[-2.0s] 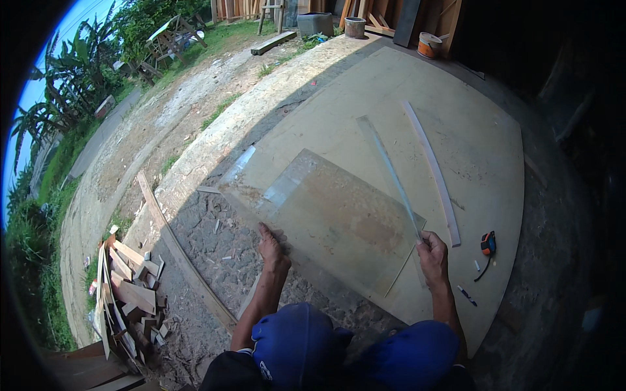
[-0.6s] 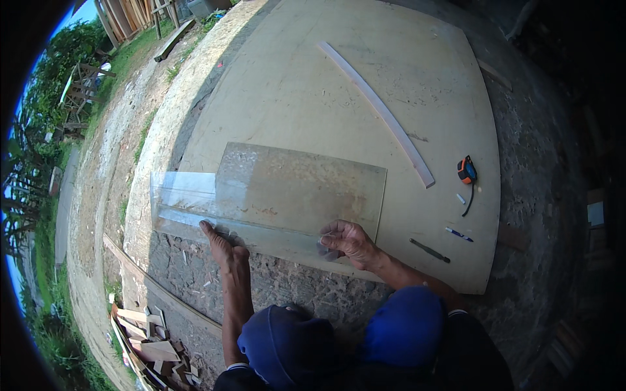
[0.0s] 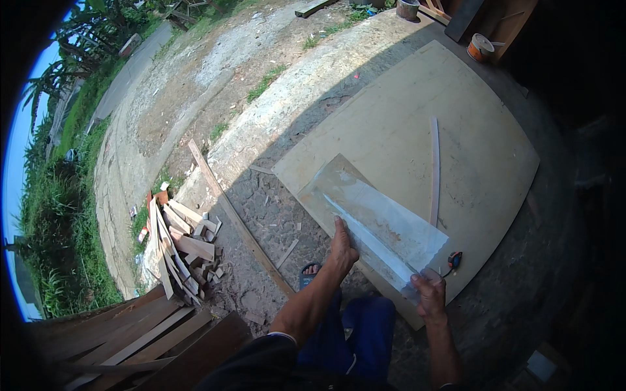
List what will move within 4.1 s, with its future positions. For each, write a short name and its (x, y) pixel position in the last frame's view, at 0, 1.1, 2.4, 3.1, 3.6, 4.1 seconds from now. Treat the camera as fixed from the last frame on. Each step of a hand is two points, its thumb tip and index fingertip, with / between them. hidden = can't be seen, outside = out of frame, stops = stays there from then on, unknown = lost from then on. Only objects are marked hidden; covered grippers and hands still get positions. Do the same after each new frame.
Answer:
wide glass offcut: (379, 230) hidden outside outside outside outside
narrow glass strip: (367, 235) hidden outside outside outside outside
left hand: (339, 215)/(354, 218) (166, 195)/(175, 200) (199, 53)/(202, 59) (248, 3)/(248, 8) outside outside
right hand: (417, 276)/(419, 260) (439, 309)/(454, 304) outside outside outside outside

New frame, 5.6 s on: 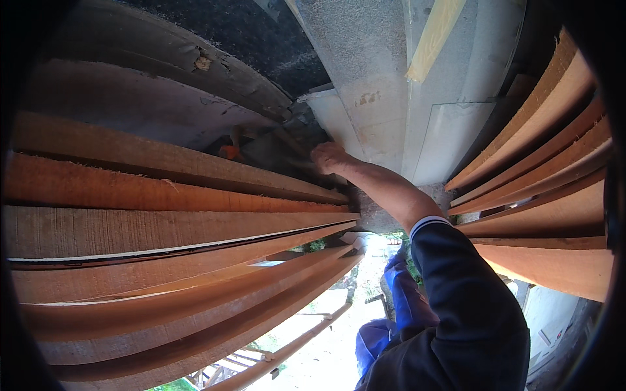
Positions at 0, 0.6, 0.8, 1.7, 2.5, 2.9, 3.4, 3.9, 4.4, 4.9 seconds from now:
large rectangular glass pane: hidden hidden hidden hidden (254, 288) (255, 262) (280, 265) (298, 280) (297, 288) (316, 283)
left hand: (326, 355)/(327, 356) (328, 354)/(329, 355) (330, 356)/(330, 358) (346, 367)/(345, 367) (312, 334)/(313, 325) (319, 348)/(321, 338) (310, 347)/(312, 337) (308, 344)/(308, 333) (275, 341)/(263, 327) (226, 338)/(213, 321)
right hand: (320, 164)/(317, 162) (306, 147)/(302, 144) (299, 141)/(297, 139) (343, 169)/(337, 150) (254, 340)/(232, 331) (205, 301)/(195, 288) (208, 295)/(205, 287) (224, 315)/(224, 310) (269, 322)/(272, 315) (354, 322)/(364, 322)

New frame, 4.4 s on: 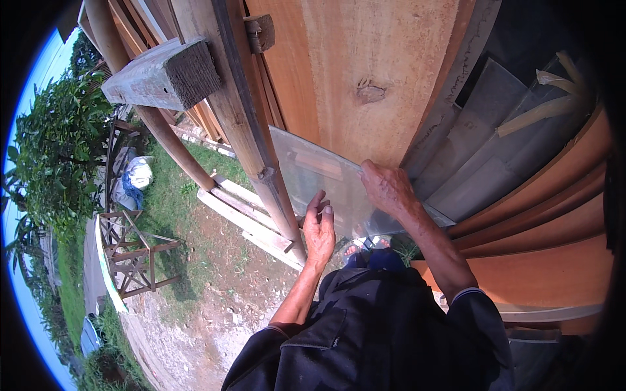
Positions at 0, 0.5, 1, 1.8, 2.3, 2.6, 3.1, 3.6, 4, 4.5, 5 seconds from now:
large rectangular glass pane: (344, 195) (372, 196) (400, 215) (396, 219) (407, 209) (420, 197) (452, 189) (464, 176) (478, 172) (480, 168) (484, 167)
left hand: (330, 208)/(320, 193) (315, 161)/(299, 146) (337, 158)/(337, 169) (328, 166)/(325, 179) (305, 160)/(305, 167) (286, 140)/(293, 148) (262, 163)/(269, 151) (298, 181)/(297, 165) (345, 175)/(333, 159) (363, 159)/(354, 152) (387, 154)/(363, 142)
right hand: (363, 176)/(369, 173) (431, 209)/(438, 211) (444, 228)/(450, 224) (474, 248)/(467, 239) (491, 224)/(481, 215) (509, 207)/(497, 204) (536, 174)/(521, 175) (546, 144)/(532, 151) (548, 136)/(536, 144) (548, 136)/(537, 139) (547, 139)/(539, 137)

